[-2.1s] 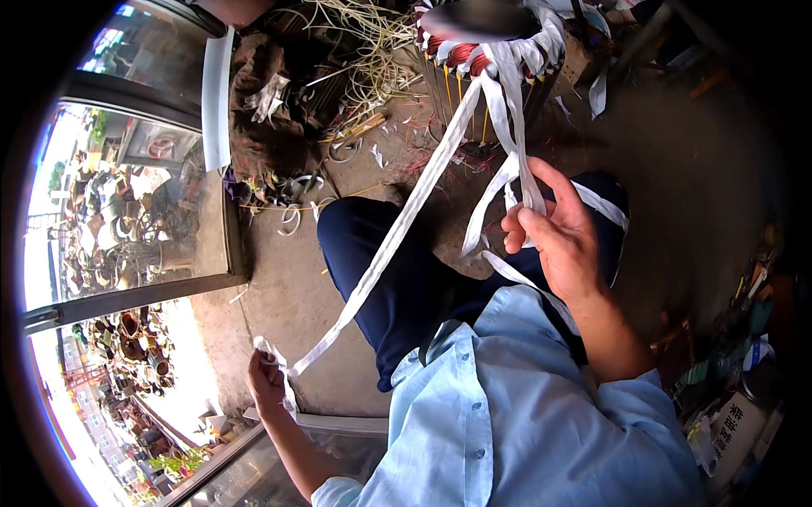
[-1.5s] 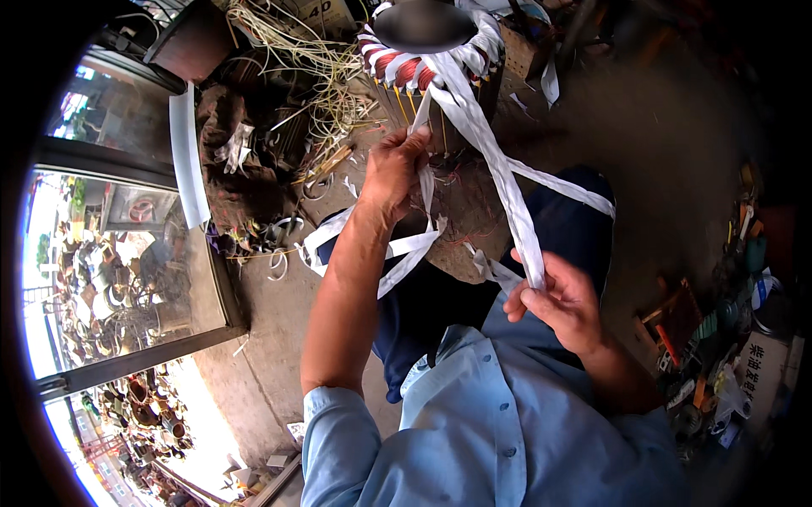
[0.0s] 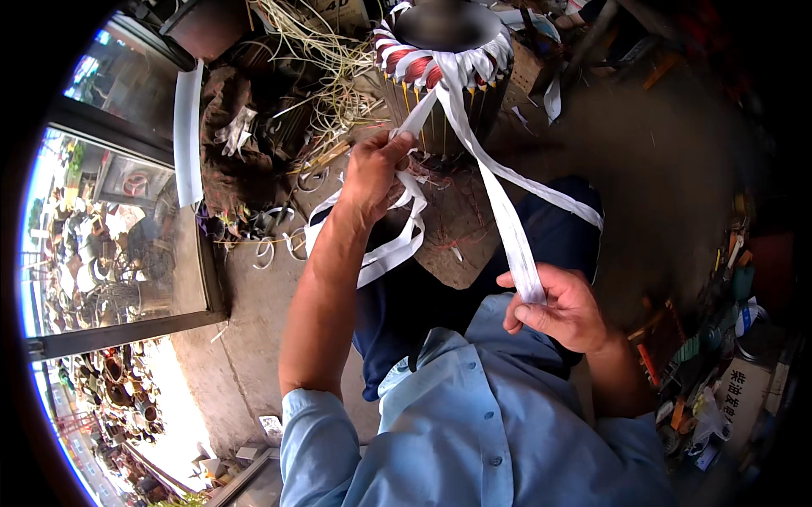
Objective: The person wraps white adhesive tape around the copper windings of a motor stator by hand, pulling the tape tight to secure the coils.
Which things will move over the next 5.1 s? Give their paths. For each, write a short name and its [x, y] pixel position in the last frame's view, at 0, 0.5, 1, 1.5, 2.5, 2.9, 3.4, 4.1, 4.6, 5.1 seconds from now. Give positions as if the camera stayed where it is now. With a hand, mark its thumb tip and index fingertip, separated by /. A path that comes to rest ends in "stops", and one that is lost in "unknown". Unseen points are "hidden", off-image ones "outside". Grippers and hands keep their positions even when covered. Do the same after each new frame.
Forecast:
white binding tape: [488, 184] [373, 186] [483, 168] [494, 141] [377, 249] [381, 260] [389, 281] [393, 195] [385, 199] [426, 224]
thin copper wire needle: hidden hidden hidden hidden hidden hidden hidden [312, 181] [420, 197] [439, 174]
left hand: [404, 139]/[406, 148] [252, 447]/[258, 451] [345, 174]/[353, 180] [367, 235]/[371, 245] [301, 455]/[300, 459] [306, 458]/[306, 460] [290, 470]/[289, 475] [304, 199]/[327, 195] [327, 191]/[334, 194] [414, 204]/[415, 179]
right hand: [519, 310]/[503, 282] [520, 214]/[495, 191] [493, 310]/[478, 296] [542, 365]/[506, 320] [419, 38]/[421, 35] [435, 40]/[440, 37] [403, 55]/[431, 59] [377, 289]/[363, 248] [488, 200]/[486, 186] [474, 174]/[478, 160]

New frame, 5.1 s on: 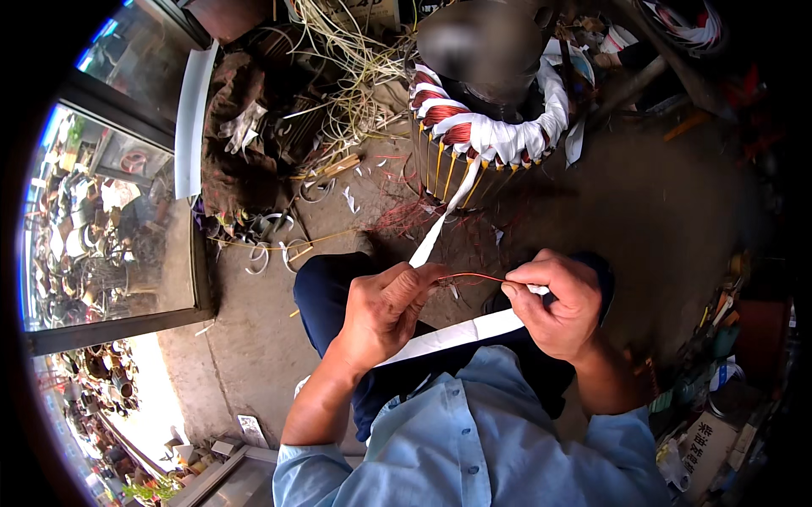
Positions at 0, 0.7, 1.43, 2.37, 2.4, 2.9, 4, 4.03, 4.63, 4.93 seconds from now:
white binding tape: [450, 335] [519, 245] [490, 205] [428, 286] [435, 282] [337, 261] [450, 231] [442, 229] [475, 271] [484, 277]
thin copper wire needle: [469, 275] [539, 85] [496, 105] [365, 265] [355, 287] hidden hidden hidden hidden hidden
left hand: [437, 294]/[442, 270] [488, 254]/[484, 225] [445, 230]/[450, 210] [315, 261]/[332, 271] [299, 272]/[317, 281] [205, 469]/[210, 469] [240, 379]/[244, 390] [233, 397]/[237, 408] [313, 217]/[331, 216] [435, 183]/[436, 200]
right hand: [506, 285]/[516, 280] [598, 119]/[608, 113] [516, 95]/[521, 96] [471, 228]/[484, 177] [468, 240]/[480, 187] [465, 281]/[469, 236] [445, 314]/[433, 274] [432, 315]/[420, 277] [446, 374]/[427, 354] [475, 401]/[459, 379]

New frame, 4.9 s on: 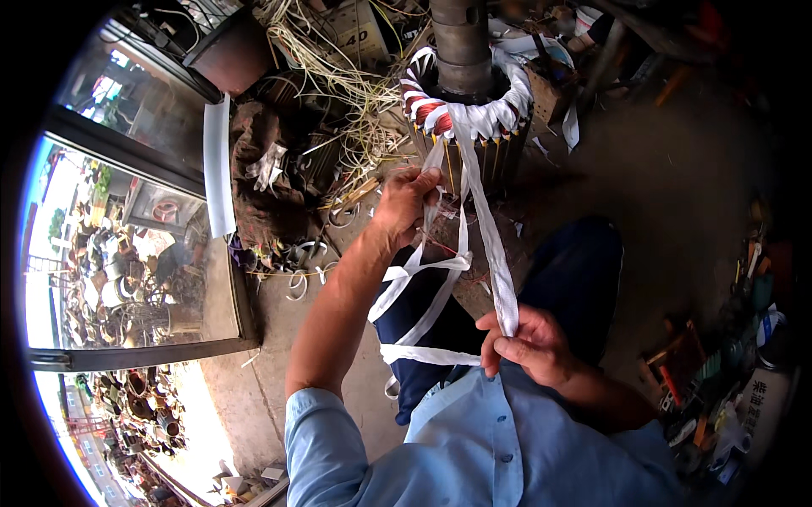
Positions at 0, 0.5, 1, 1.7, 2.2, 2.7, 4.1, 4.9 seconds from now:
white binding tape: [488, 234] [456, 244] [484, 231] [462, 238] [483, 219] [489, 218] [363, 279] [375, 272]
left hand: [436, 171]/[441, 186] [260, 455]/[266, 459] [364, 194]/[373, 200] [260, 431]/[264, 434] [347, 210]/[360, 212] [337, 236]/[341, 239] [280, 436]/[284, 438] [241, 349]/[245, 356]
right hand: [499, 345]/[480, 327] [444, 308]/[421, 297] [485, 338]/[459, 323] [461, 311]/[433, 301] [475, 346]/[448, 328] [474, 360]/[443, 325] [458, 96]/[453, 85] [428, 130]/[452, 119]

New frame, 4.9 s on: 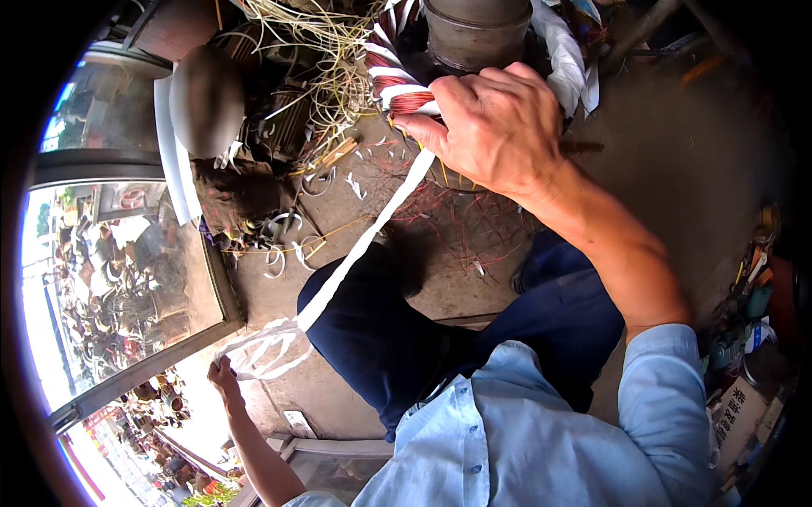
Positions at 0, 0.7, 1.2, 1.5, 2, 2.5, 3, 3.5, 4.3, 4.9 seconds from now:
white binding tape: [355, 251] [338, 277] [377, 433] outside [543, 447] [466, 424] [513, 396] [602, 278] [583, 239] [529, 218]
thin copper wire needle: hidden hidden hidden hidden hidden [471, 434] [529, 344] [684, 103] [553, 81] hidden
motor stator with copper windings: [469, 101] [487, 141] stops
left hand: [224, 356]/[229, 362] [168, 414]/[173, 415] [136, 500]/[129, 487] [226, 483]/[219, 454] [395, 470]/[396, 435] [387, 356]/[414, 333] [441, 303]/[444, 283] [540, 167]/[551, 179] [571, 209]/[563, 230] [509, 193]/[518, 177]
right hand: [411, 126]/[452, 108] [469, 184]/[480, 147] [471, 411]/[483, 390] [697, 463]/[695, 432] [717, 312]/[729, 305] [495, 393]/[484, 387] [608, 350]/[613, 344] [709, 167]/[731, 151] [564, 55]/[566, 50] [519, 103]/[511, 107]

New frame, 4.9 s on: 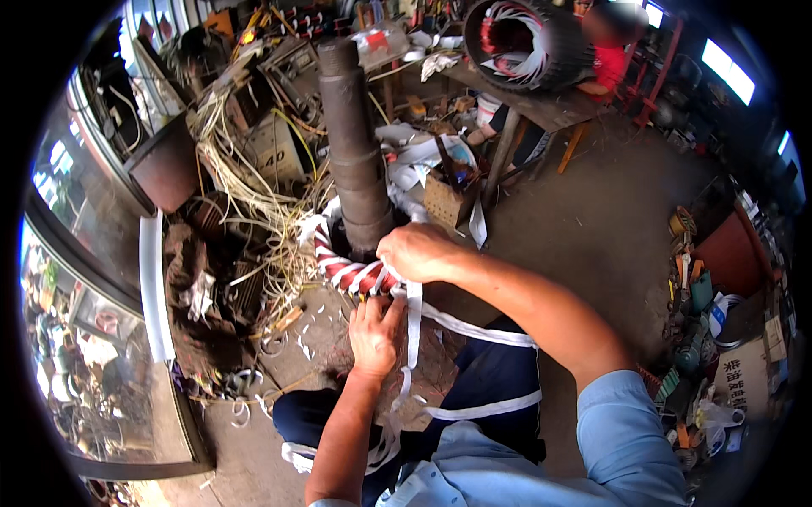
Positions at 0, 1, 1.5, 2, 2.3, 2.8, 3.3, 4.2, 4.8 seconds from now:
white binding tape: [414, 323] [425, 397] [337, 375] [431, 373] [440, 355] [317, 407] [433, 368] [324, 380] [438, 378]
left hand: [400, 313]/[401, 301] [338, 468]/[349, 462] unknown
right hand: [389, 256]/[389, 260] [443, 291]/[426, 266] [440, 354]/[418, 338] [473, 473]/[448, 456] [491, 448]/[468, 430] [407, 389]/[393, 378] [457, 444]/[442, 442] [424, 400]/[410, 390] [478, 454]/[464, 445]

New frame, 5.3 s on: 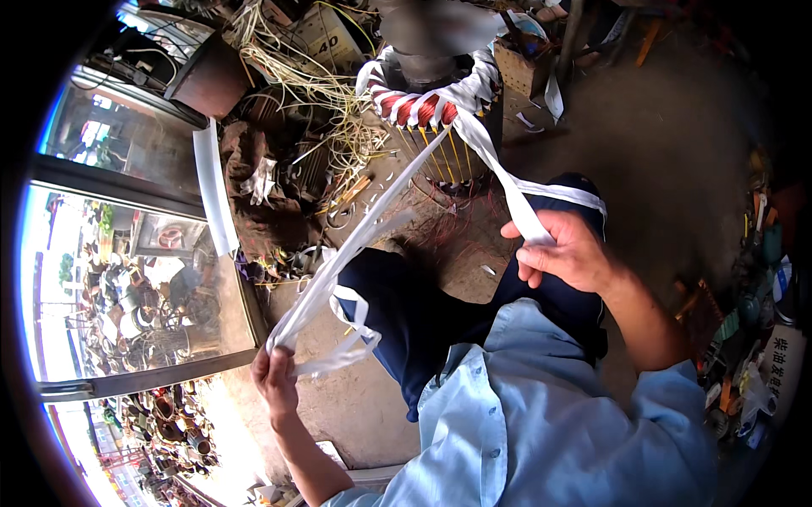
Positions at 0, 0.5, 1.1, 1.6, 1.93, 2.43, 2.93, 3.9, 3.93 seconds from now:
white binding tape: [381, 209] [396, 258] [511, 196] [376, 229] [380, 232] [367, 261] [385, 292] [424, 211] [424, 212]
left hand: [273, 348]/[286, 353] [237, 377]/[248, 380] [429, 193]/[433, 204] [311, 360]/[318, 362] [287, 402]/[292, 407] [286, 420]/[290, 425] [306, 450]/[310, 455] [326, 247]/[354, 224] [334, 241]/[353, 219]
right hand: [521, 251]/[506, 237] [499, 260]/[485, 252] [569, 361]/[549, 345] [428, 20]/[391, 23] [408, 61]/[405, 67] [415, 76]/[417, 65] [415, 152]/[412, 144] [489, 240]/[468, 252] [495, 230]/[474, 243]

